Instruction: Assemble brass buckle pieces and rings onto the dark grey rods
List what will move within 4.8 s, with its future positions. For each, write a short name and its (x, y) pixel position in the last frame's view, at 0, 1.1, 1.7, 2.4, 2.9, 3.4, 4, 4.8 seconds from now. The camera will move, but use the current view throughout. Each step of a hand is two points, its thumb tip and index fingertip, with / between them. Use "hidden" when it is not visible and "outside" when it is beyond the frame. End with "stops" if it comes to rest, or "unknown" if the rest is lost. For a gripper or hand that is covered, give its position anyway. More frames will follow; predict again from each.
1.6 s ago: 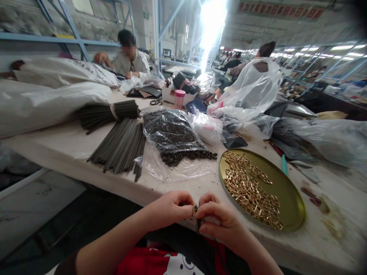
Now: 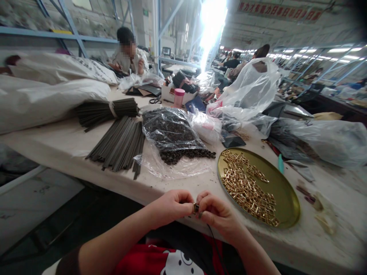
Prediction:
dark grey strip: (194, 207) (192, 194) (186, 201) (189, 193) (192, 175) (187, 175) (183, 189) (185, 182)
brass buckle: (196, 208) (198, 194) (190, 200) hidden hidden hidden hidden (189, 178)
small dark ring: hidden hidden hidden hidden (209, 150) (198, 168) (186, 190) (187, 180)
left hand: (197, 209)/(193, 213) (199, 197)/(196, 200) (186, 206)/(189, 211) (194, 194)/(195, 199) (198, 175)/(195, 180) (191, 177)/(190, 180) (184, 191)/(187, 193) (192, 183)/(189, 172)
right hand: (202, 216)/(201, 216) (202, 199)/(198, 195) (197, 207)/(191, 202) (192, 190)/(192, 186) (208, 150)/(208, 150) (200, 167)/(197, 165) (189, 191)/(184, 187) (191, 181)/(191, 182)

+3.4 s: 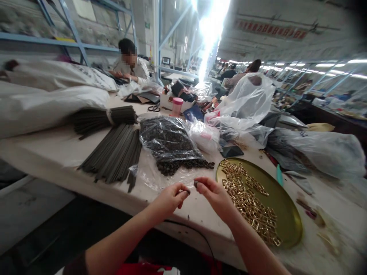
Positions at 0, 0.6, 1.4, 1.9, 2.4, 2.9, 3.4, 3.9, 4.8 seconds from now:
dark grey strip: (185, 192) (180, 209) (182, 200) (183, 208) (180, 222) (181, 223) (183, 219) (182, 218) (184, 236)
brass buckle: hidden hidden (187, 195) (190, 206) (191, 218) (186, 219) (189, 216) (192, 220) (192, 238)
small dark ring: (196, 184) (183, 211) (184, 197) (187, 209) (186, 223) (184, 224) (186, 220) (188, 219) (187, 236)
left hand: (188, 194)/(188, 197) (181, 212)/(184, 214) (190, 202)/(187, 188) (184, 211)/(188, 189) (183, 226)/(188, 200) (182, 225)/(182, 232) (183, 220)/(184, 223) (185, 221)/(192, 221) (178, 242)/(181, 247)
right hand: (198, 183)/(195, 181) (186, 212)/(180, 208) (189, 199)/(188, 199) (188, 206)/(182, 204) (189, 221)/(187, 218) (190, 224)/(189, 225) (190, 221)/(186, 217) (190, 229)/(182, 210) (187, 245)/(184, 237)

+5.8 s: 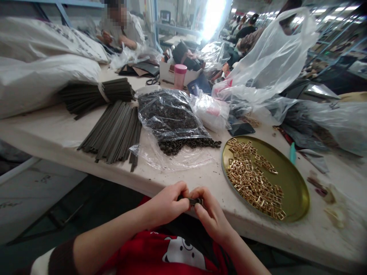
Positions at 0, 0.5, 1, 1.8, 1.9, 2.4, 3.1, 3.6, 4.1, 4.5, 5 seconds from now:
dark grey strip: (188, 201) (184, 206) (182, 210) (191, 201) (192, 202) (185, 173) (183, 166) stops
brass buckle: (200, 202) (197, 206) (198, 207) (197, 198) (198, 196) (206, 186) (214, 176) stops
small dark ring: (193, 202) (189, 206) (187, 210) (193, 204) (194, 205) (206, 174) stops
dark grey strip: hidden hidden hidden hidden hidden hidden (103, 130) (178, 197) (166, 209) (167, 206) (148, 170)
left hand: (186, 203)/(185, 203) (182, 210)/(184, 213) (180, 214)/(179, 219) (192, 206)/(185, 213) (194, 204)/(188, 214) (184, 174)/(185, 174) (111, 138)/(111, 133) (170, 209)/(178, 204) (191, 187)/(189, 191) (192, 190)/(189, 193) (112, 146)/(109, 148)
right hand: (197, 206)/(193, 202) (187, 208)/(189, 207) (191, 209)/(191, 202) (198, 204)/(194, 198) (200, 201)/(194, 197) (208, 176)/(206, 170) (209, 180)/(210, 171) (195, 175)/(190, 179) (192, 175)/(189, 178) (196, 176)/(195, 189) (196, 201)/(199, 206)

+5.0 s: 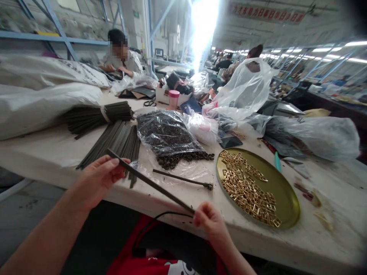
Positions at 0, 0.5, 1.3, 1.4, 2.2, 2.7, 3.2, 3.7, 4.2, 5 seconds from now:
dark grey strip: (151, 183) (188, 214) (185, 195) (184, 195) (183, 197) (176, 199) (166, 217) (174, 181) (175, 182) (182, 200)
small dark ring: hidden hidden hidden hidden hidden hidden hidden hidden (196, 159) (192, 194)
left hand: (121, 162)/(117, 164) (191, 219)/(190, 218) (185, 196)/(187, 196) (185, 196)/(187, 199) (181, 198)/(186, 201) (173, 205)/(183, 197) (177, 208)/(181, 203) (177, 181)/(181, 180) (178, 180)/(177, 188) (177, 203)/(176, 212)
right hand: (196, 211)/(199, 218) (200, 194)/(202, 208) (187, 195)/(185, 196) (188, 194)/(184, 197) (188, 193)/(185, 198) (185, 196)/(185, 206) (185, 193)/(187, 201) (195, 161)/(194, 157) (195, 159)/(196, 160) (196, 190)/(196, 197)

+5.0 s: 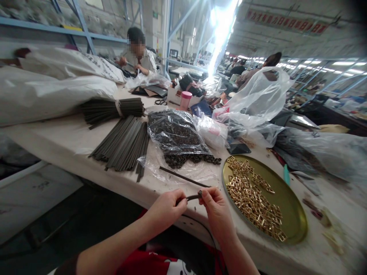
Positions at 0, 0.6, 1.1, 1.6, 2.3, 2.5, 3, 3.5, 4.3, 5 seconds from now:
dark grey strip: (189, 199) (196, 196) (200, 182) (201, 186) (187, 189) (186, 190) (183, 182) (193, 187) (192, 200) (202, 204)
brass buckle: hidden hidden hidden (233, 161) (194, 190) (192, 195) (196, 188) (196, 188) (197, 199) (199, 206)
left hand: (185, 201)/(183, 209) (192, 202)/(190, 210) (202, 183)/(198, 193) (202, 190)/(199, 197) (194, 192)/(193, 199) (190, 195)/(190, 201) (184, 187)/(184, 194) (194, 190)/(195, 197) (197, 203)/(193, 207) (199, 207)/(194, 214)
right hand: (204, 191)/(203, 197) (195, 198)/(194, 197) (221, 173)/(218, 178) (235, 164)/(236, 165) (196, 190)/(193, 185) (191, 194)/(189, 187) (199, 189)/(198, 182) (199, 188)/(195, 183) (202, 195)/(201, 204) (199, 207)/(203, 208)

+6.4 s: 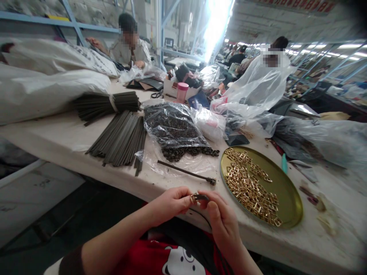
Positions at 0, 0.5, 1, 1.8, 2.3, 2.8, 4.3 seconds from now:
dark grey strip: (198, 197) (192, 205) (197, 196) (193, 198) (194, 196) (191, 192) (183, 176)
brass buckle: (193, 199) (192, 206) (199, 196) (196, 196) (196, 196) (193, 192) hidden
left hand: (195, 198)/(192, 208) (193, 202)/(191, 210) (197, 198)/(194, 206) (196, 201)/(193, 207) (196, 198)/(191, 211) (189, 192)/(195, 193) (185, 176)/(185, 182)
right hand: (208, 203)/(197, 196) (195, 206)/(197, 208) (202, 197)/(204, 199) (198, 199)/(200, 200) (200, 200)/(195, 194) (198, 193)/(193, 189) (201, 159)/(199, 159)

